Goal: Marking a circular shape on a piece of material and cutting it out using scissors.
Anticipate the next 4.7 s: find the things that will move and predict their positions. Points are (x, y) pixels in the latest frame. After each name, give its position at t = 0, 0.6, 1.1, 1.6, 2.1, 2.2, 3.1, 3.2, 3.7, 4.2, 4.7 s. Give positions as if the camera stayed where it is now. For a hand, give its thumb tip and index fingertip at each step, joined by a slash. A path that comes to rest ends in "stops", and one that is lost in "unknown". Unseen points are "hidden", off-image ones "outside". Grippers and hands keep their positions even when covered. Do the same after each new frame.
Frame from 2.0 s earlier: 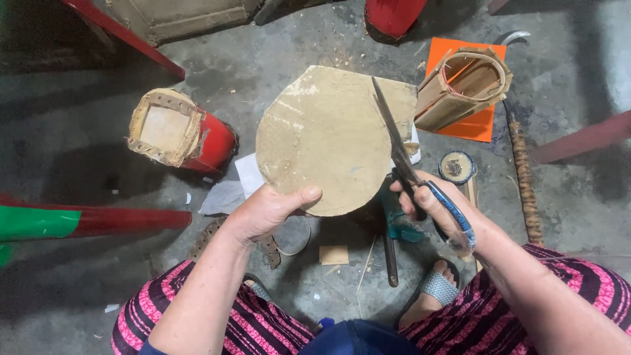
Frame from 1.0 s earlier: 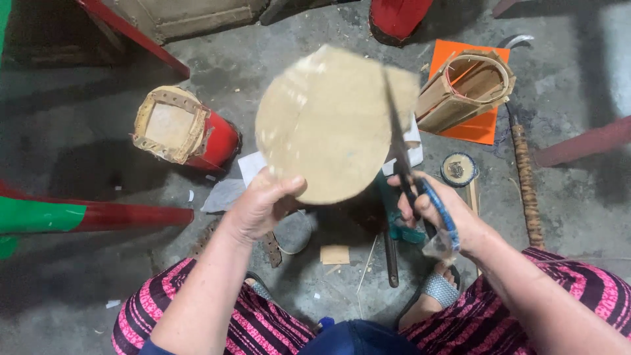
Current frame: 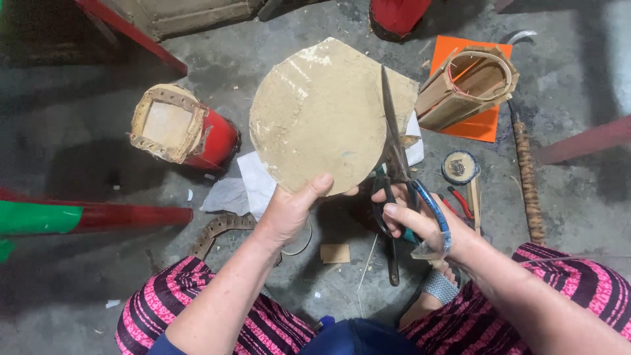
round beige hide piece: (319, 118) (329, 115) (329, 113) (330, 116) (329, 118) (331, 121) (332, 122) (334, 124) (332, 130) (332, 130) (342, 100)
large scissors with blue-black handles: (397, 161) (403, 160) (404, 155) (407, 152) (409, 148) (408, 150) (416, 144) (417, 145) (410, 151) (414, 150) (422, 139)
tan leftover hide sheet: (404, 97) (423, 96) (424, 94) (421, 96) (417, 97) (421, 104) (427, 109) (427, 111) (427, 125) (428, 124) (436, 113)
left hand: (330, 175)/(337, 153) (335, 175)/(349, 161) (336, 176)/(353, 166) (336, 175)/(351, 159) (335, 174)/(351, 162) (337, 177)/(353, 167) (333, 178)/(348, 166) (332, 179)/(347, 168) (331, 183)/(346, 180) (329, 182)/(344, 178) (320, 184)/(328, 153)
right hand: (389, 206)/(377, 200) (406, 183)/(382, 201) (417, 164)/(384, 201) (406, 166)/(391, 185) (413, 166)/(399, 189) (416, 163)/(397, 182) (421, 171)/(412, 192) (421, 172)/(412, 192) (422, 173)/(398, 180) (419, 175)/(407, 192) (424, 163)/(403, 188)

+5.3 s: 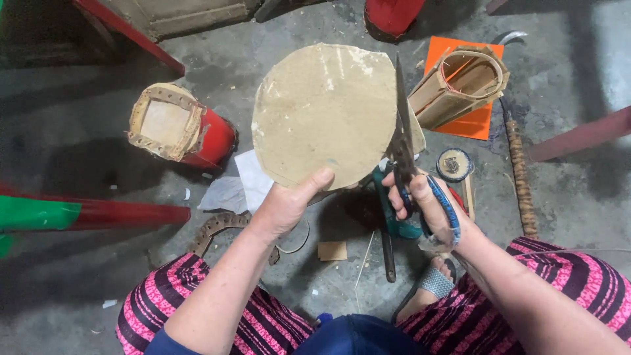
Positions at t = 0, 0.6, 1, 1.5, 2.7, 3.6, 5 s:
round beige hide piece: (324, 116) (326, 116) (320, 114) (319, 109) (321, 111) (301, 100) (299, 93)
large scissors with blue-black handles: (402, 150) (403, 147) (402, 147) (399, 147) (393, 140) (383, 142) (398, 137)
tan leftover hide sheet: (416, 133) (417, 134) (415, 137) (412, 135) (362, 165) (350, 164) (357, 166)
left hand: (329, 171)/(336, 147) (331, 166)/(343, 152) (323, 166)/(335, 151) (319, 165)/(326, 145) (325, 169)/(323, 141) (317, 164)/(315, 136) (306, 165)/(299, 130)
right hand: (415, 173)/(387, 188) (411, 172)/(392, 192) (414, 172)/(398, 192) (418, 166)/(385, 177) (418, 171)/(385, 179) (402, 182)/(377, 177) (434, 176)/(385, 161)

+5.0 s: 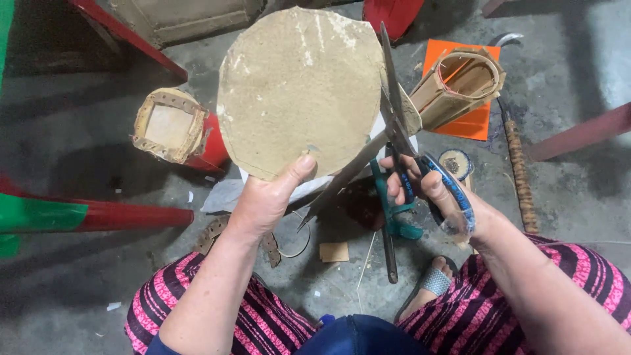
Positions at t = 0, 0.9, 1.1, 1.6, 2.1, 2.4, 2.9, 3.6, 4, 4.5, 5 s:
round beige hide piece: (299, 94) (309, 85) (315, 89) (311, 77) (318, 86) (316, 89) (319, 84) (326, 93) (331, 94) (327, 90) (336, 80)
large scissors with blue-black handles: (397, 136) (406, 130) (399, 133) (414, 113) (412, 124) (411, 126) (412, 123) (423, 133) (428, 139) (419, 135) (416, 137)
tan leftover hide sheet: (357, 166) (356, 170) (356, 168) (361, 162) (356, 177) (358, 171) (357, 176) (440, 115) (446, 121) (441, 120) (435, 116)
left hand: (306, 164)/(299, 131) (313, 155)/(310, 122) (325, 157)/(317, 120) (319, 153)/(316, 120) (320, 152)/(321, 121) (319, 151)/(321, 125) (323, 155)/(321, 122) (324, 156)/(326, 127) (326, 157)/(332, 130) (323, 154)/(335, 131) (349, 190)/(345, 146)
right hand: (434, 174)/(385, 161) (453, 165)/(391, 157) (434, 174)/(386, 163) (451, 156)/(399, 147) (469, 162)/(393, 155) (473, 161)/(395, 155) (463, 160)/(395, 155) (420, 171)/(423, 196) (424, 174)/(430, 195) (437, 156)/(403, 166) (427, 160)/(383, 177)

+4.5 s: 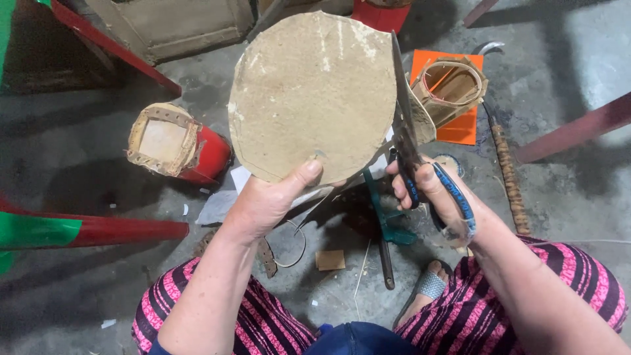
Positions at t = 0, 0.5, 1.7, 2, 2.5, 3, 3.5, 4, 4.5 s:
round beige hide piece: (313, 99) (322, 89) (282, 116) (281, 117) (281, 126) (282, 125) (281, 122) (286, 119) (296, 117)
large scissors with blue-black handles: (405, 138) (402, 140) (374, 153) (370, 158) (372, 152) (377, 151) (378, 149) (379, 153) (382, 157)
tan leftover hide sheet: (422, 123) (418, 120) (386, 150) (382, 153) (383, 148) (390, 149) (391, 147) (391, 150) (396, 156)
left hand: (311, 161)/(322, 137) (339, 194)/(333, 152) (342, 162)/(368, 157) (339, 161)/(364, 160) (346, 166)/(354, 146) (345, 166)/(364, 158) (340, 166)/(359, 152) (345, 167)/(361, 156) (347, 169)/(365, 160)
right hand: (422, 158)/(392, 169) (414, 162)/(373, 181) (413, 180)/(355, 179) (400, 187)/(355, 179) (397, 182)/(364, 191) (395, 186)/(377, 198) (397, 187)/(386, 199) (383, 194)/(371, 191) (400, 172)/(370, 187)

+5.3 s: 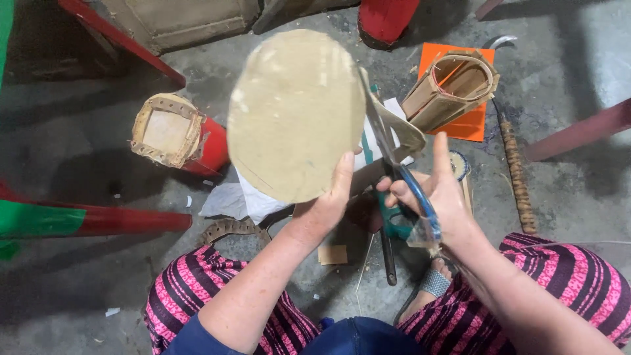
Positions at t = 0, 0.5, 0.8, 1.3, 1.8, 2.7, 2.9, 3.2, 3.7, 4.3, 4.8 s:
round beige hide piece: (296, 115) (287, 123) (287, 124) (290, 117) (306, 119) (309, 120) (310, 121) (308, 119) (316, 125) (310, 125) (309, 124)
large scissors with blue-black handles: (389, 158) (380, 149) (371, 149) (383, 145) (392, 143) (397, 144) (398, 147) (397, 147) (403, 143) (397, 148) (396, 148)
tan leftover hide sheet: (404, 136) (392, 138) (383, 143) (393, 144) (402, 149) (401, 154) hidden hidden hidden hidden hidden
left hand: (354, 164)/(357, 148) (348, 159)/(369, 147) (339, 155)/(360, 147) (349, 156)/(363, 145) (361, 161)/(376, 153) (367, 165)/(386, 163) (367, 165)/(386, 162) (362, 164)/(380, 161) (366, 176)/(387, 175) (354, 173)/(374, 175) (348, 173)/(369, 179)
right hand: (394, 181)/(440, 131) (384, 207)/(416, 123) (382, 188)/(398, 147) (395, 187)/(381, 185) (425, 171)/(376, 176) (413, 177)/(398, 189) (412, 178)/(400, 195) (414, 168)/(392, 185) (422, 163)/(390, 179) (413, 169)/(399, 191) (419, 168)/(391, 176)

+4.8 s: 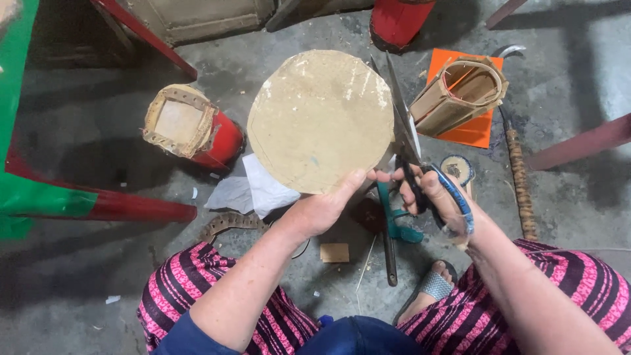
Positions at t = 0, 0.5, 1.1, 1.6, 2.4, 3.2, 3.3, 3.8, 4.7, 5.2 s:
round beige hide piece: (320, 121) (327, 122) (315, 123) (155, 124) (133, 153) (134, 153) (138, 154) (170, 149) (118, 162) (100, 206)
large scissors with blue-black handles: (406, 148) (398, 149) (395, 145) (420, 131) (368, 216) (388, 199) stops
tan leftover hide sheet: hidden hidden (430, 137) (383, 185) (378, 213) (372, 203) stops
hollow wooden drum shell: (459, 95) (459, 95) (459, 95) (459, 95) (459, 95) (459, 95) (459, 95) (451, 86) (431, 69) (246, 215)
left hand: (358, 171)/(379, 178) (363, 176)/(383, 179) (349, 173)/(369, 178) (246, 161)/(272, 153) (192, 173)/(214, 158) (185, 175)/(211, 166) (187, 177)/(213, 168) (216, 173)/(236, 165) (171, 182)/(194, 172) (153, 210)/(180, 199)
right hand: (427, 170)/(398, 177) (429, 162)/(395, 181) (417, 156)/(393, 182) (434, 141)/(420, 144) (369, 229)/(382, 219) (409, 188)/(414, 191) (430, 159)/(430, 162) (471, 88)/(463, 93) (478, 79)/(473, 74) (312, 201)/(304, 183)

